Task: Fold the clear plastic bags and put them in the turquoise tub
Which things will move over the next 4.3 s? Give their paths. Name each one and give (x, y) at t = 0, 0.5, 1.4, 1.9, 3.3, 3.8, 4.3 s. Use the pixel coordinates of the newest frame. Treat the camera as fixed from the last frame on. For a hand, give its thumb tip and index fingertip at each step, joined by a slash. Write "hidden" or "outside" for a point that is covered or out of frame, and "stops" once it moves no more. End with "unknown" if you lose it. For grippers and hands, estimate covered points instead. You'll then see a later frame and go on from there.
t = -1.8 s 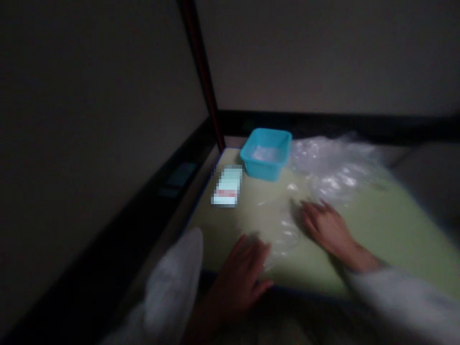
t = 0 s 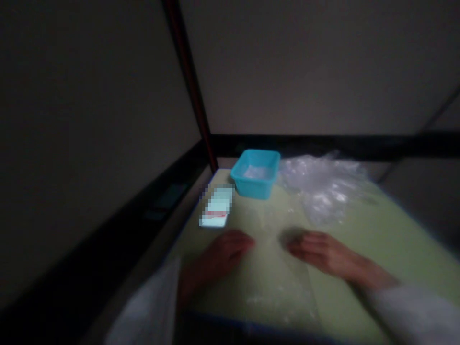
clear plastic bag: (277, 261) (278, 258) (278, 261) (273, 248) (276, 230) stops
left hand: (245, 246)/(255, 243) (239, 253)/(250, 253) (241, 254)/(250, 252) (235, 265)/(250, 250) (248, 239)/(248, 223) (249, 242)/(245, 215) (250, 244)/(246, 215)
right hand: (302, 256)/(289, 254) (324, 297)/(301, 289) (326, 313)/(312, 305) (315, 267)/(302, 266) (296, 228)/(301, 215) (296, 224)/(300, 212) (297, 229)/(298, 215)

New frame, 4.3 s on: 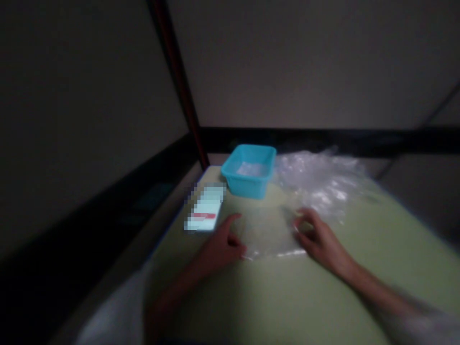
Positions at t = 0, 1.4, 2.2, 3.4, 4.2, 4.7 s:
clear plastic bag: (271, 234) (275, 236) (276, 233) (282, 251) (277, 258) (277, 259)
left hand: (243, 251)/(239, 218) (269, 264)/(271, 231) (262, 261)/(269, 244) (261, 270)/(265, 229) (247, 233)/(252, 221) (245, 233)/(250, 220)
right hand: (295, 232)/(296, 216) (285, 258)/(280, 223) (307, 241)/(298, 240) (302, 229)/(307, 229) (292, 267)/(284, 227) (293, 274)/(284, 231)

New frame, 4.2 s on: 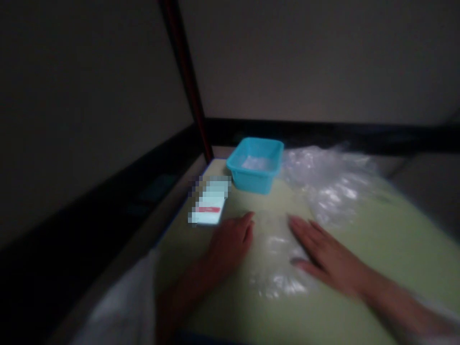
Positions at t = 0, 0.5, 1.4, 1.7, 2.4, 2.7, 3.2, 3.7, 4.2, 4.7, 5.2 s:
clear plastic bag: (282, 255) (281, 255) (278, 258) (278, 258) (283, 257) (281, 259) (275, 258) (275, 251) (276, 250) (273, 230) (274, 229)
left hand: (251, 228)/(256, 216) (249, 228)/(254, 215) (256, 225)/(263, 209) (255, 227)/(262, 213) (284, 270)/(280, 230) (273, 246)/(273, 220) (255, 240)/(260, 232) (256, 240)/(260, 233) (253, 238)/(258, 232) (244, 225)/(248, 222) (249, 229)/(243, 213)
right hand: (297, 265)/(290, 224) (298, 271)/(290, 227) (298, 272)/(289, 229) (297, 271)/(290, 225) (295, 273)/(288, 226) (305, 273)/(290, 234) (322, 286)/(320, 298) (330, 295)/(310, 291) (313, 268)/(298, 262) (301, 234)/(311, 245) (299, 228)/(299, 215)

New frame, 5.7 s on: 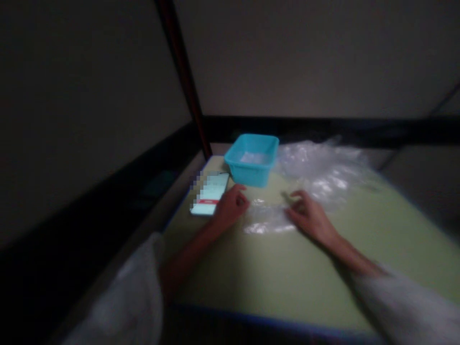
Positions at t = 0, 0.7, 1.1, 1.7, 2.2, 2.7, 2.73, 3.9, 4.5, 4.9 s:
clear plastic bag: (268, 218) (270, 219) (271, 220) (270, 220) (272, 220) (273, 219) (274, 220) (271, 224) (276, 220) (278, 216)
left hand: (246, 203)/(246, 193) (251, 202)/(254, 192) (251, 206)/(253, 194) (249, 206)/(252, 195) (294, 236)/(286, 208) (271, 234)/(265, 207) (270, 235)/(264, 207) (276, 245)/(264, 211) (277, 253)/(274, 237) (267, 226)/(267, 233)
right hand: (288, 210)/(290, 200) (287, 208)/(287, 200) (294, 205)/(291, 203) (276, 236)/(276, 204) (278, 236)/(276, 205) (277, 237)/(279, 205) (278, 237)/(279, 205) (291, 241)/(292, 245) (293, 238)/(291, 244) (289, 226)/(290, 225)

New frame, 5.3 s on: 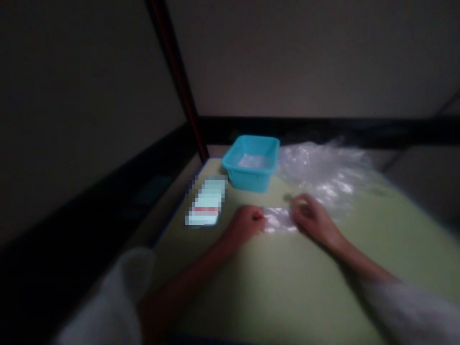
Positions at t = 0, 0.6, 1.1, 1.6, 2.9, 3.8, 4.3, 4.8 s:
left hand: (264, 222)/(262, 224) (264, 220)/(260, 205) (277, 231)/(279, 213) (286, 247)/(278, 216) (270, 229)/(274, 222) (273, 218)/(274, 228) (273, 220)/(272, 229) (266, 212)/(266, 220)
right hand: (290, 211)/(295, 206) (275, 249)/(272, 216) (275, 249)/(273, 211) (277, 252)/(274, 213) (296, 225)/(291, 227) (293, 217)/(301, 203) (296, 215)/(305, 201) (292, 218)/(301, 204)

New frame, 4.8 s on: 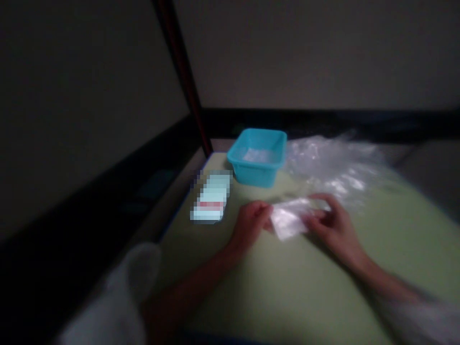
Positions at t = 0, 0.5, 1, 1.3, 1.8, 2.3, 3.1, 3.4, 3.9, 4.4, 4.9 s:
clear plastic bag: (293, 217) (294, 216) (301, 214) (335, 190) (314, 180) (295, 191) (292, 196) (292, 197) (291, 192) (263, 166) (257, 159)
turquoise plastic tub: (257, 156) (257, 156) (256, 156) (271, 161) (308, 191) (316, 199) (313, 199) (315, 198) (310, 195) (262, 163) (257, 158)
left hand: (273, 208)/(272, 216) (256, 181)/(254, 185) (243, 169)/(239, 172) (243, 172)/(242, 174) (270, 194)/(272, 197) (274, 200)/(276, 205) (273, 196)/(274, 200) (273, 195)/(275, 200) (270, 193)/(269, 196) (245, 174)/(241, 175) unknown
right hand: (301, 215)/(309, 201) (304, 209)/(313, 200) (310, 205)/(317, 196) (343, 183)/(356, 179) (332, 159)/(329, 160) (304, 188)/(292, 184) (301, 199)/(293, 186) (305, 199)/(294, 184) (309, 197)/(305, 191) (344, 173)/(337, 175) (326, 189)/(318, 177)

